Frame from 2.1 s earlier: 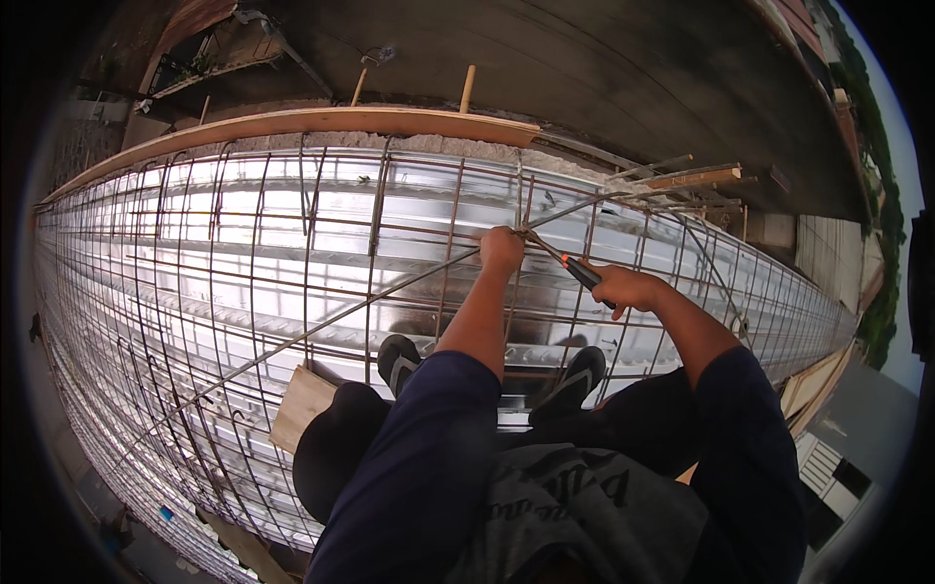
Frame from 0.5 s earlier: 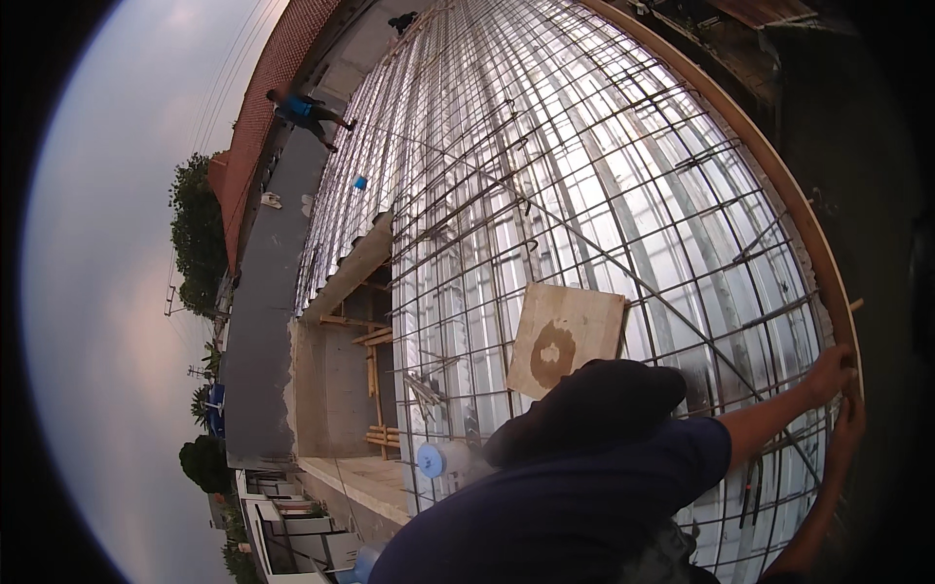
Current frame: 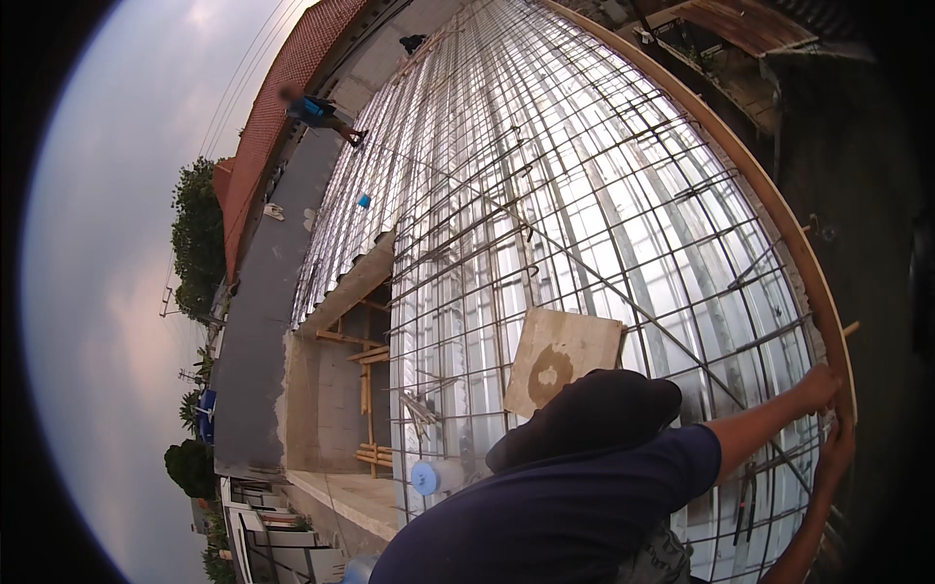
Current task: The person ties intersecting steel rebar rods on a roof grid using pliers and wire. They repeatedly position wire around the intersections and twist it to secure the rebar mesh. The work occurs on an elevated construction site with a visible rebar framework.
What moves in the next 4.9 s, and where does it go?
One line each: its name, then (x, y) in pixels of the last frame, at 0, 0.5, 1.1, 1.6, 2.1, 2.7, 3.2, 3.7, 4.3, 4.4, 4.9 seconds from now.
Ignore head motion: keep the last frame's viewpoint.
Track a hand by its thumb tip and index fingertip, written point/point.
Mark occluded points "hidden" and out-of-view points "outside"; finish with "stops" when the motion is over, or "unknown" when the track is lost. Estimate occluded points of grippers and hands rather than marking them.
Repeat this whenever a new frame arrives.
thin tie wire: hidden (832, 428) (819, 451) (805, 434) (789, 473) (792, 479) (792, 490) (799, 530) (815, 520) stops
left hand: (837, 381)/(830, 396) (830, 410)/(826, 403) (827, 429)/(823, 427) (815, 408)/(818, 398) (780, 476)/(775, 475) (795, 470)/(786, 473) (798, 481)/(792, 484) (773, 466)/(784, 444) (738, 475)/(771, 442) stops
right hand: (838, 424)/(842, 412) (834, 448)/(833, 448) (822, 471)/(819, 469) (809, 465)/(804, 458) (787, 492)/(790, 486) (792, 489)/(786, 488) (793, 495)/(785, 495) (793, 543)/(790, 541) (815, 531)/(820, 528) stops

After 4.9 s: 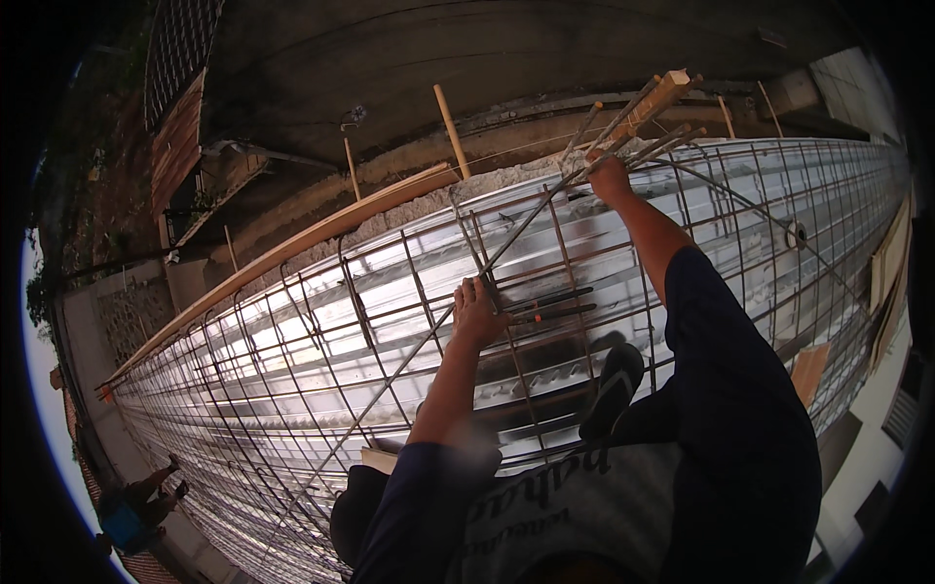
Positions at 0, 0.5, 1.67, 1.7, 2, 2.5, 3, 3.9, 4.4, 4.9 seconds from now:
pliers with black and orange handles: (538, 311) (538, 311) (538, 311) (538, 311) (538, 311) (538, 311) (538, 311) (538, 311) (543, 308) (621, 255)
thin tie wire: (579, 171) (579, 171) (573, 189) stops
left hand: (511, 319)/(473, 280) (511, 319)/(473, 281) (589, 210)/(574, 201) (589, 208)/(576, 200) (588, 217)/(579, 199) (573, 210)/(574, 185) (525, 238)/(512, 214) (499, 302)/(467, 268) (487, 287)/(474, 262) (487, 308)/(454, 276)
right hand: (589, 168)/(590, 163) (588, 170)/(587, 165) (585, 179)/(576, 169) (585, 179)/(575, 169) (582, 180)/(579, 173) (586, 191)/(583, 189) (576, 188)/(578, 190) (581, 183)/(573, 197) (544, 324)/(543, 295) (630, 280)/(619, 266)

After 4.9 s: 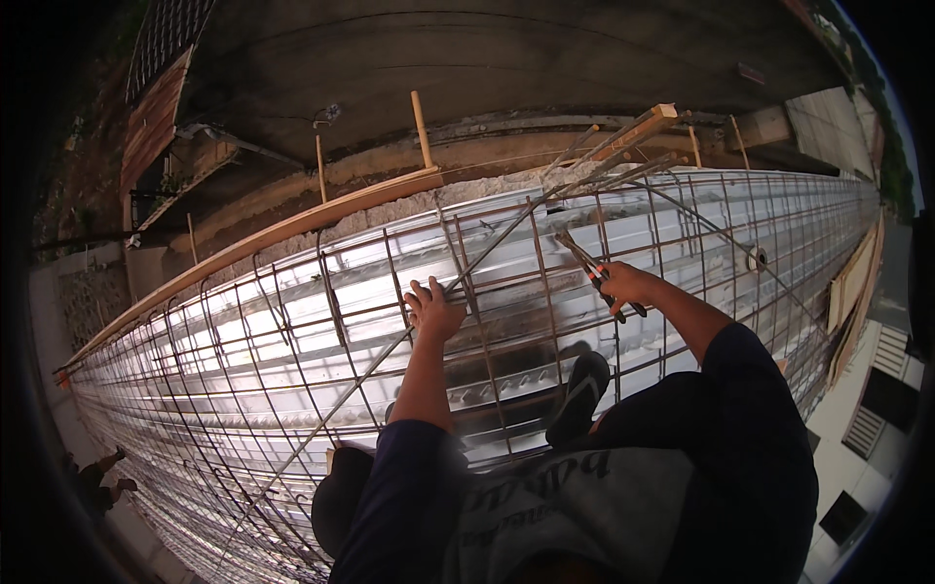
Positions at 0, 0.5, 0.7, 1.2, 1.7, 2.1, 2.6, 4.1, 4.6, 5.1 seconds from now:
pliers with black and orange handles: (593, 269) (592, 243) (595, 245) (595, 241) (598, 246) (597, 241) (611, 242) (593, 242) (594, 244) (610, 244)
left hand: (462, 312)/(430, 278) (458, 317)/(424, 281) (468, 314)/(428, 281) (466, 314)/(430, 282) (485, 279)/(469, 264) (585, 228)/(581, 237) (591, 223)/(589, 242) (583, 226)/(569, 240) (597, 240)/(581, 255) (603, 232)/(596, 249)
right hand: (602, 291)/(591, 278) (594, 266)/(579, 252) (596, 267)/(583, 244) (596, 256)/(587, 247) (580, 264)/(583, 264) (575, 262)/(571, 264) (600, 265)/(585, 267) (593, 280)/(593, 268) (583, 297)/(601, 267) (606, 272)/(591, 277)

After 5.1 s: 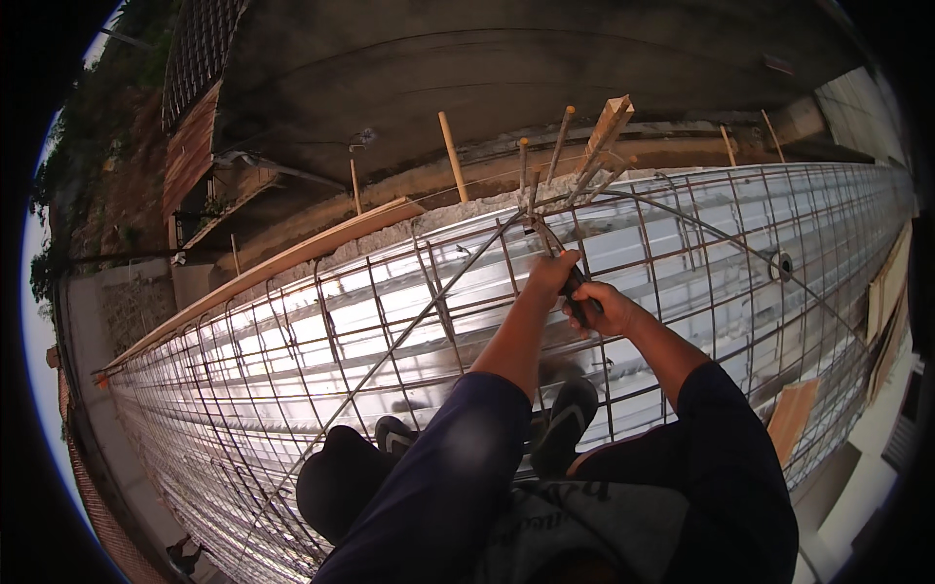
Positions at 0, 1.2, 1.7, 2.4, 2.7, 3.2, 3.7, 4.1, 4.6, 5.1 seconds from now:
pliers with black and orange handles: (564, 266) (567, 268) (538, 291) (578, 253) (568, 253) (476, 288) (515, 263) (521, 310) (543, 581) (168, 564)
thin tie wire: hidden hidden hidden hidden hidden (382, 512) (259, 347) outside outside outside
left hand: (579, 251)/(576, 270) (583, 249)/(561, 271) (533, 274)/(521, 281) (343, 230)/(342, 225) (211, 359)/(209, 350) (392, 507)/(394, 505) (263, 378)/(275, 370) outside outside outside
right hand: (576, 295)/(562, 300) (576, 307)/(571, 304) (533, 322)/(528, 328) (597, 271)/(599, 257) (586, 267)/(585, 251) (489, 291)/(485, 277) (531, 277)/(540, 278) (777, 498)/(776, 485) outside/(539, 548) outside/(189, 575)

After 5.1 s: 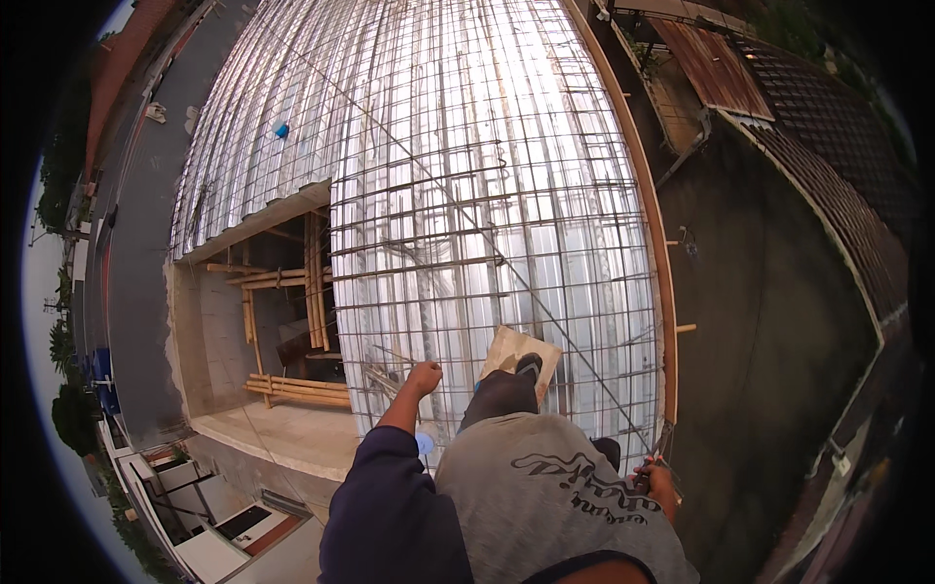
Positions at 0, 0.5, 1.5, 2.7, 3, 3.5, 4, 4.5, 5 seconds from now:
pliers with black and orange handles: (653, 460) (641, 346) (570, 124) outside outside outside outside (295, 6) (253, 15)
thin tie wire: (399, 356) (385, 325) hidden hidden hidden hidden hidden hidden hidden
left hand: (439, 373)/(438, 372) (424, 338)/(425, 340) (394, 238)/(396, 241) (353, 78)/(355, 84) (327, 69)/(330, 73) (293, 33)/(296, 39) (279, 49)/(283, 51) (260, 68)/(260, 71) (238, 51)/(240, 54)
right hand: (645, 470)/(646, 463) (648, 421)/(647, 420) (581, 136)/(584, 141) outside outside outside outside (293, 7)/(297, 5) (251, 15)/(255, 14)

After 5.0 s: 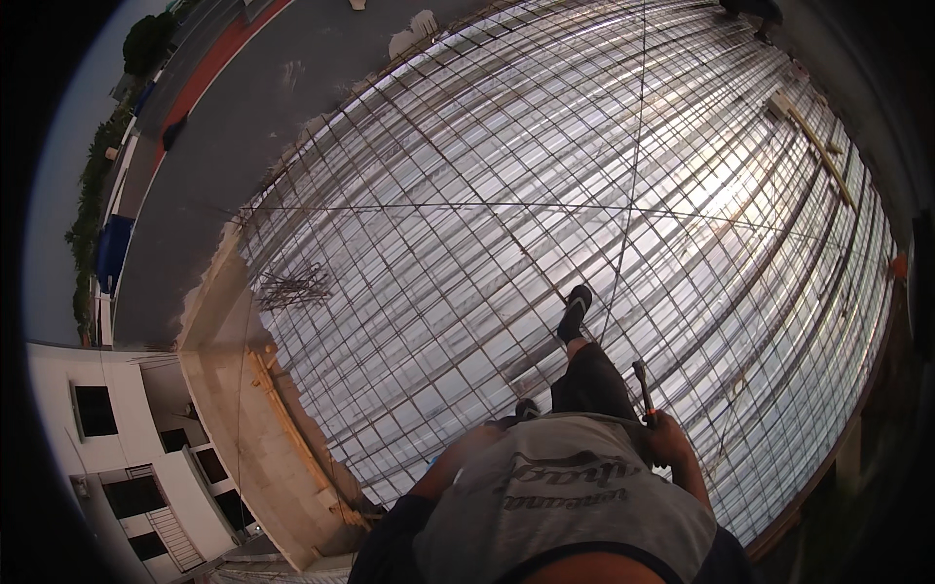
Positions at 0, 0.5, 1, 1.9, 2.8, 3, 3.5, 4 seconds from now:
pliers with black and orange handles: (649, 410) (684, 88) outside outside outside outside outside outside
left hand: (502, 445)/(501, 438) (391, 210)/(392, 221) outside outside outside outside outside outside
right hand: (639, 428)/(647, 422) (692, 114)/(680, 107) outside outside outside outside outside outside

